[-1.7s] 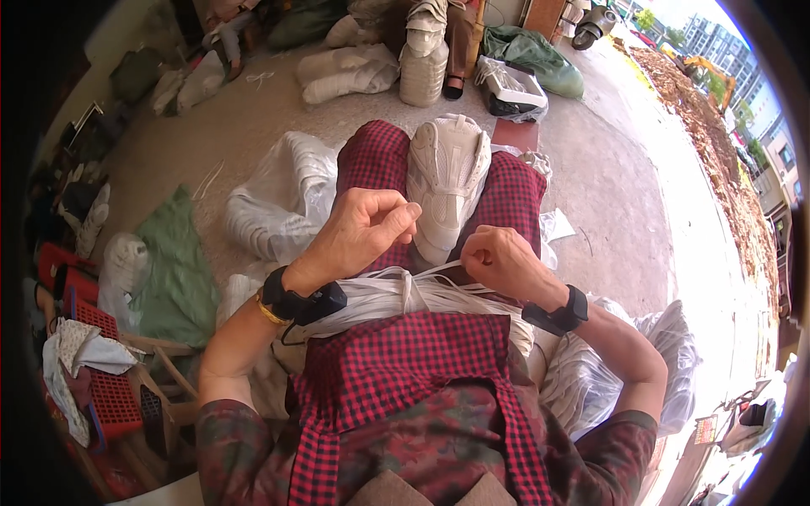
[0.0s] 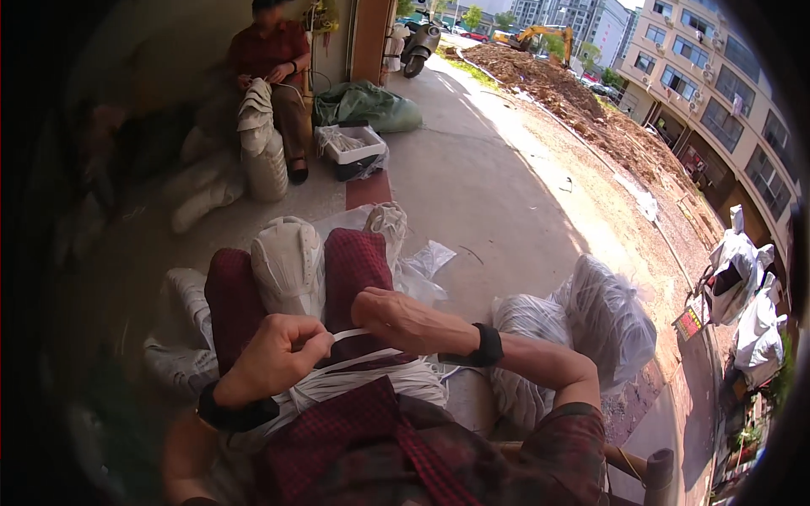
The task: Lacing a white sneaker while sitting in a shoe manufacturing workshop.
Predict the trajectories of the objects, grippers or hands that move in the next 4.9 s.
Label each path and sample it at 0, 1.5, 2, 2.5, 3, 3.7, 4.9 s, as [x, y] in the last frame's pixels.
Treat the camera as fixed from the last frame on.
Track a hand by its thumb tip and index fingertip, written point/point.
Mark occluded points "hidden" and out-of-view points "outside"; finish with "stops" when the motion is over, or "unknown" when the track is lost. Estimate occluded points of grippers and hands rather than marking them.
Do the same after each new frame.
white flat shoelace: [347, 334] [303, 289] [302, 290] [297, 289] [314, 277] [297, 292] [249, 315]
white sneaker: [290, 268] [290, 268] [290, 268] [290, 268] [287, 266] [294, 283] [300, 284]
left hand: [326, 339]/[323, 353] [288, 286]/[279, 291] [289, 285]/[279, 291] [288, 286]/[280, 289] [301, 302]/[307, 279] [285, 301]/[286, 286] unknown
right hand: [359, 326]/[357, 312] [316, 280]/[318, 274] [312, 278]/[313, 277] [307, 281]/[313, 277] [311, 282]/[311, 273] [309, 284]/[309, 281] [331, 303]/[312, 277]

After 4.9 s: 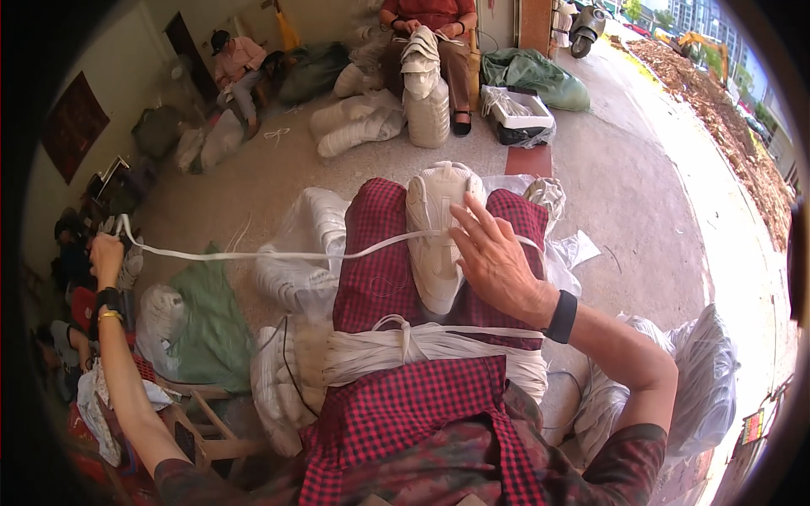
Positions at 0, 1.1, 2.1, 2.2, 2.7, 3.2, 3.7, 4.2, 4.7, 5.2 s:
white flat shoelace: [367, 250] [424, 234] [378, 302] [442, 221] [418, 245] [436, 233] [438, 234] [432, 236] [435, 234] [456, 237]
left hand: [129, 233]/[124, 236] [358, 242]/[352, 240] [66, 294]/[59, 279] unknown
right hand: [468, 262]/[456, 230] [481, 259]/[472, 239] [784, 294]/[786, 283] unknown

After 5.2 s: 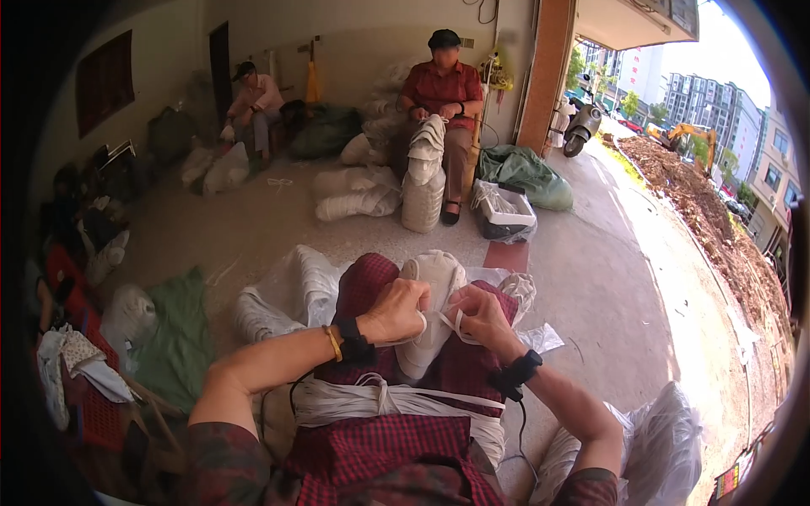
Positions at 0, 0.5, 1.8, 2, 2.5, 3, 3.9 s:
white flat shoelace: [442, 318] [401, 335] [405, 331] [404, 336] [403, 323] [412, 330] [451, 319]
left hand: [411, 309]/[414, 300] [399, 310]/[408, 303] [402, 301]/[394, 308] [403, 311]/[398, 311] [418, 265]/[420, 270] [427, 290]/[432, 293] [435, 292]/[439, 293]
right hand: [450, 312]/[452, 303] [455, 318]/[436, 300] [449, 320]/[445, 318] [443, 323]/[441, 318] [448, 320]/[442, 317] [456, 315]/[459, 312] [484, 227]/[490, 235]

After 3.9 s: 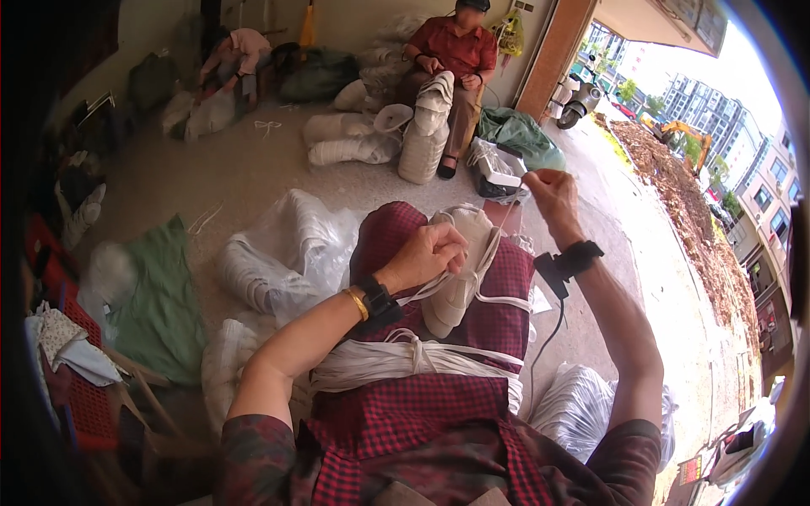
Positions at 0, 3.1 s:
white flat shoelace: [475, 275] [469, 142]
left hand: [461, 246]/[463, 247] outside
right hand: [515, 188]/[517, 197] [478, 167]/[473, 185]

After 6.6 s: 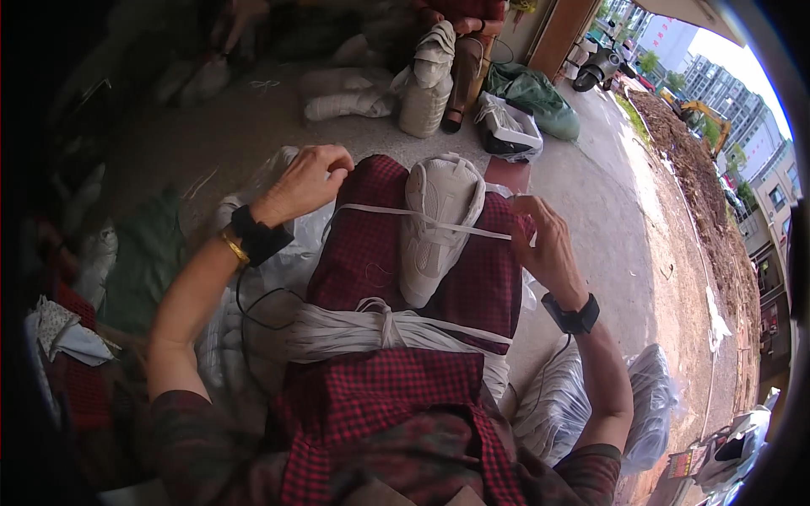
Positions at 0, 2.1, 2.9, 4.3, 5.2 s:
white flat shoelace: [437, 223] [441, 276] [427, 232] [427, 231] [427, 241]
right hand: [518, 225]/[520, 210] [495, 242]/[492, 234] [466, 237]/[469, 228] [464, 235]/[469, 233] [475, 239]/[473, 218]

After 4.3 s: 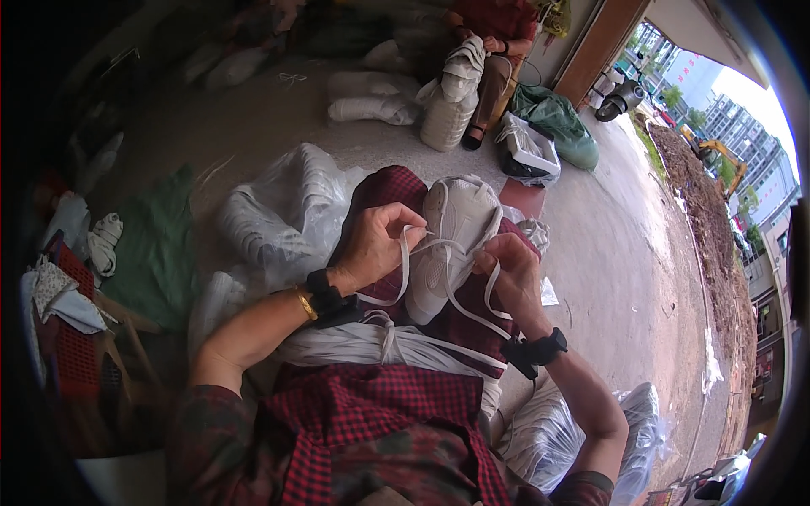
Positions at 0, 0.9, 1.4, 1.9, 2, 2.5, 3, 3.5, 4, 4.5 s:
white flat shoelace: [443, 245] [442, 255] [436, 254] [416, 258] [424, 258] [468, 281] [443, 238] [452, 239] [448, 244] [455, 248]
white sneaker: [449, 247] [456, 242] [451, 245] [434, 244] [439, 246] [460, 260] [451, 247] stops
left hand: [422, 231]/[419, 229] [426, 241]/[442, 228] [421, 232]/[431, 233] [419, 240]/[416, 223] [423, 240]/[420, 223] [468, 248]/[468, 247] [433, 167]/[434, 185] [260, 123]/[270, 126] [365, 175]/[365, 164] [431, 243]/[412, 239]
right hand: [478, 254]/[483, 253] [489, 260]/[489, 238] [489, 262]/[477, 251] [457, 248]/[461, 243] [459, 248]/[462, 242] [493, 219]/[484, 214] [464, 229]/[461, 219] [620, 225]/[605, 222] [557, 259]/[558, 251] [488, 242]/[496, 257]

